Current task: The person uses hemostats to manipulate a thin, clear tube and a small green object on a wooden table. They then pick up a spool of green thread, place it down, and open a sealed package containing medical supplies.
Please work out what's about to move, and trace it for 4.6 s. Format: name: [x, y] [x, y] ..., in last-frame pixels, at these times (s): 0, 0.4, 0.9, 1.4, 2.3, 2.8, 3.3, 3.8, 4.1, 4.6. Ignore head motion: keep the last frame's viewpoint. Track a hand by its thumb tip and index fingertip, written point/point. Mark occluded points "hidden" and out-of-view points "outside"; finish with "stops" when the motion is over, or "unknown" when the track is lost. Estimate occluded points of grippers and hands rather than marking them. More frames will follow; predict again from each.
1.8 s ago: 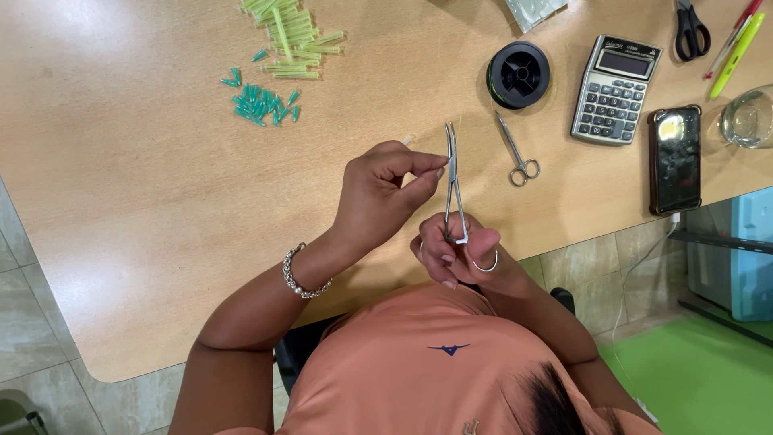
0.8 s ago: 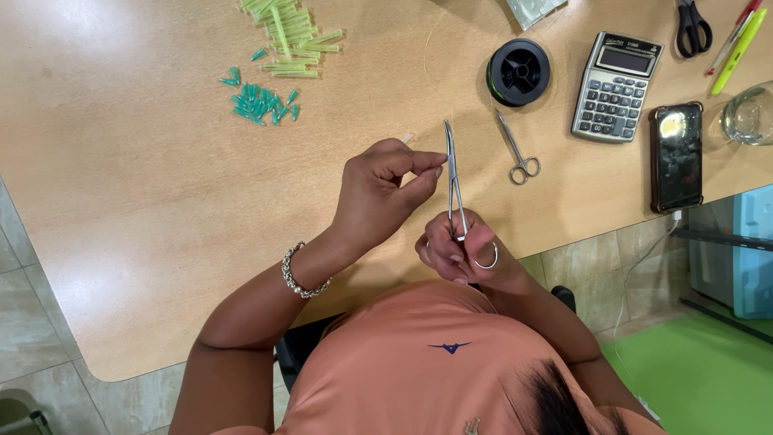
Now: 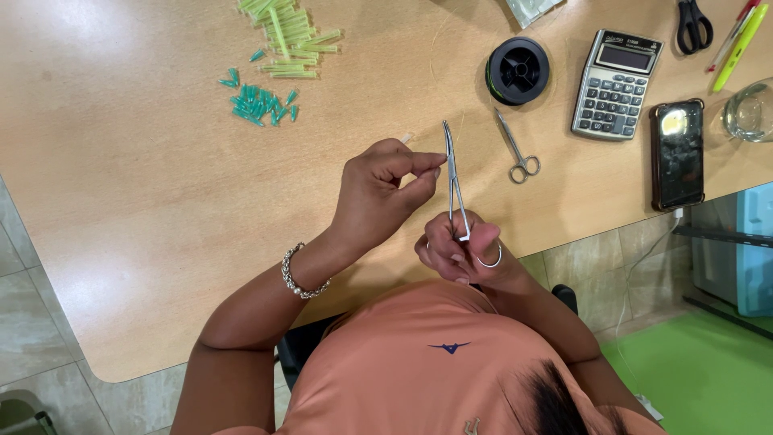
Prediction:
steel hemostat forceps: [454, 190] [455, 190] [456, 190] [456, 190] [521, 177] [546, 168] [508, 176] [435, 215] [452, 224] [452, 224]
needle with thin green thread: [449, 155] [450, 155] [451, 155] [451, 155] [450, 158] [461, 176] [440, 159] [432, 141] [432, 158] [451, 176]
left hand: [432, 172]/[441, 156] [432, 173]/[441, 155] [433, 174]/[442, 156] [434, 176]/[443, 156] [437, 175]/[442, 160] [442, 191]/[449, 185] [430, 172]/[434, 161] [423, 161]/[425, 147] [431, 173]/[434, 162] [448, 192]/[449, 183]
right hand: [504, 225]/[460, 256] [499, 228]/[462, 256] [502, 231]/[462, 258] [505, 231]/[463, 256] [451, 192]/[471, 194] [454, 179]/[491, 174] [451, 215]/[485, 165] [461, 244]/[447, 184] [453, 191]/[455, 175] [465, 150]/[462, 159]

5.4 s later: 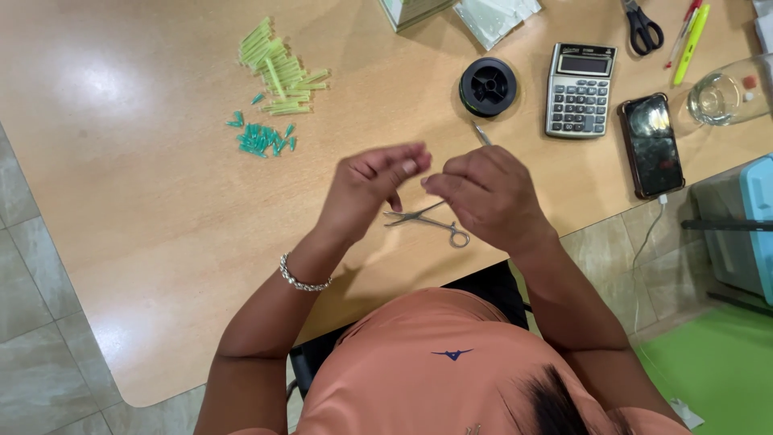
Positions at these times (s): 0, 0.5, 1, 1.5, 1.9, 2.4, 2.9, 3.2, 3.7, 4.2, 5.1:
needle with thin green thread: [425, 178] [428, 181] [444, 190] [457, 200] [446, 192] [427, 174] [435, 169] [432, 168] [436, 194] [424, 205] [440, 173]
left hand: [414, 165]/[419, 146] [419, 180]/[429, 165] [433, 204]/[444, 199] [440, 219]/[457, 209] [429, 210]/[449, 195] [432, 192]/[441, 169] [432, 184]/[439, 169] [431, 184]/[446, 168] [432, 209]/[421, 177] [426, 215]/[421, 180] [419, 178]/[427, 175]
right hand: [428, 180]/[431, 182] [441, 183]/[436, 187] [455, 185]/[451, 190] [469, 181]/[457, 182] [456, 196]/[449, 194] [441, 179]/[440, 183] [444, 182]/[439, 189] [449, 177]/[447, 186] [448, 188]/[429, 179] [429, 203]/[430, 203] [416, 209]/[443, 151]

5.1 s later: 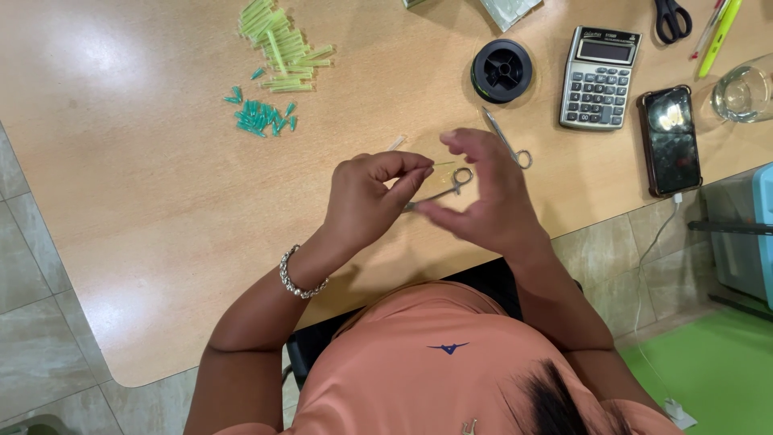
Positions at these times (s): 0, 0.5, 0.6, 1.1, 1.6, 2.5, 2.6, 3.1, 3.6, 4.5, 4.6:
thin clear plastic tube: [396, 143] [396, 143] [396, 143] [396, 143] [396, 143] [396, 143] [396, 143] [419, 156] [443, 169] [447, 179] [447, 186]
needle with thin green thread: [443, 163] [443, 168] [443, 170] [443, 170] [432, 181] [436, 195] [439, 188] [462, 169] [452, 169] [452, 177] [453, 182]
left hand: [421, 168]/[430, 165] [424, 169]/[432, 169] [427, 167]/[433, 166] [429, 165]/[431, 163] [427, 182]/[421, 186] [436, 197]/[432, 198] [437, 188]/[435, 190] [418, 155]/[418, 147] [437, 170]/[439, 167] [444, 178]/[442, 175] [442, 186]/[444, 181]
right hand: [417, 200]/[448, 139] [437, 175]/[450, 130] [437, 181]/[447, 132] [436, 176]/[440, 158] [428, 186]/[420, 159] [443, 188]/[437, 189] [449, 181]/[442, 183] [467, 162]/[463, 161] [461, 163]/[459, 162] [453, 174]/[453, 170] [451, 183]/[453, 173]

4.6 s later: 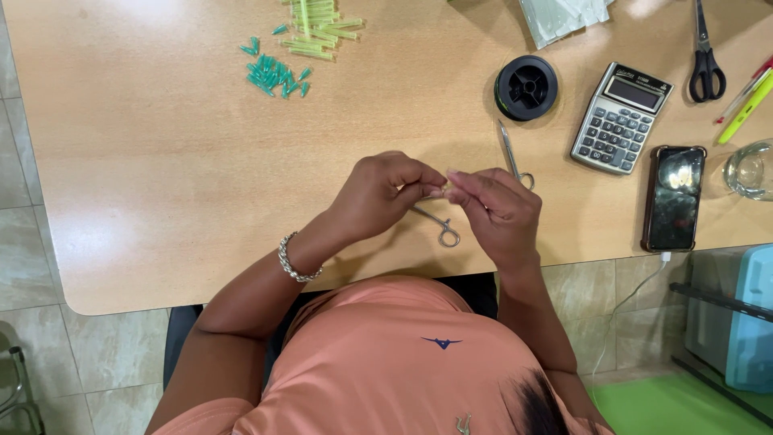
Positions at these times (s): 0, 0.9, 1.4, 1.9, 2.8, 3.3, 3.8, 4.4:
thin clear plastic tube: [440, 188] [442, 213] [427, 249] [450, 240] [483, 178] hidden hidden hidden
needle with thin green thread: [448, 186] [447, 210] hidden hidden [482, 177] hidden hidden hidden
left hand: [436, 188]/[439, 183] [437, 215]/[441, 216] [424, 251]/[425, 248] [442, 240]/[443, 242] [470, 182]/[473, 180] [453, 187]/[456, 179] [307, 26]/[309, 38] [359, 36]/[354, 15]
right hand: [446, 187]/[451, 177] [450, 215]/[454, 202] [425, 255]/[432, 241] [447, 246]/[453, 235] [482, 182]/[490, 166] [462, 186]/[461, 175] [622, 167]/[687, 179] [501, 118]/[553, 75]

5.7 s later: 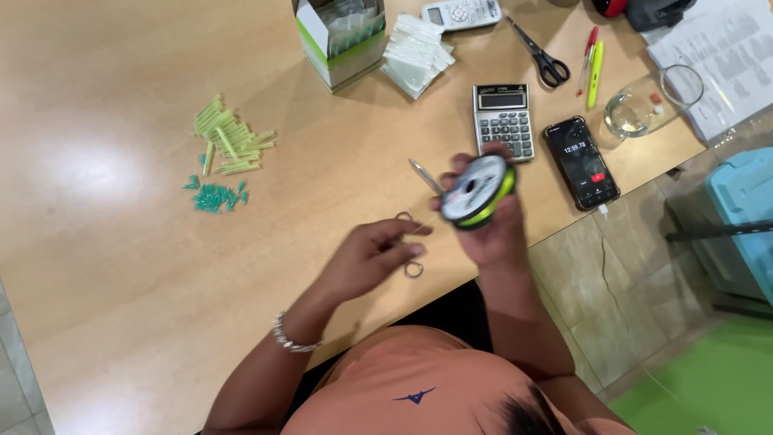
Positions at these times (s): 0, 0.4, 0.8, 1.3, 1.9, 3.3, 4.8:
black spool of green thread: [477, 191] [571, 152] [528, 145] [481, 159] [455, 180] [439, 192] [483, 163]
left hand: [425, 246]/[434, 227] [233, 232]/[236, 225] [149, 229]/[152, 225] [135, 224]/[143, 219] [397, 216]/[391, 191] [400, 230]/[394, 210] [113, 262]/[120, 254]
right hand: [509, 204]/[489, 147] [589, 150]/[572, 138] [542, 148]/[533, 136] [491, 155]/[497, 143] [465, 175]/[473, 163] [446, 187]/[455, 179] [467, 182]/[475, 149]

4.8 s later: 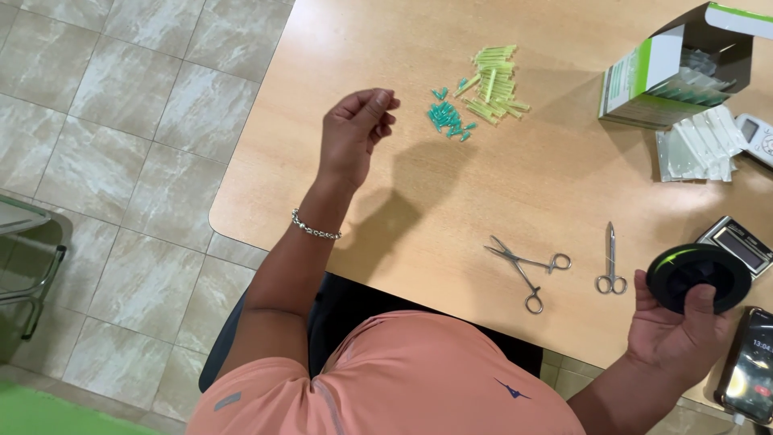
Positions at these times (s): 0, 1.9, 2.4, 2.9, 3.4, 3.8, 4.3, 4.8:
black spool of green thread: [698, 279] [698, 275] [693, 272] [671, 260] [662, 234] [653, 217] stops
small steel scissors: [611, 262] [611, 262] [611, 262] [611, 262] [611, 262] [611, 262] [640, 262] [645, 287]
right hand: [702, 285]/[721, 264] [698, 288]/[731, 290] [692, 283]/[726, 287] [673, 273]/[706, 278] [664, 241]/[690, 252] [655, 220]/[678, 236] [613, 292]/[640, 283] [598, 295]/[607, 295]

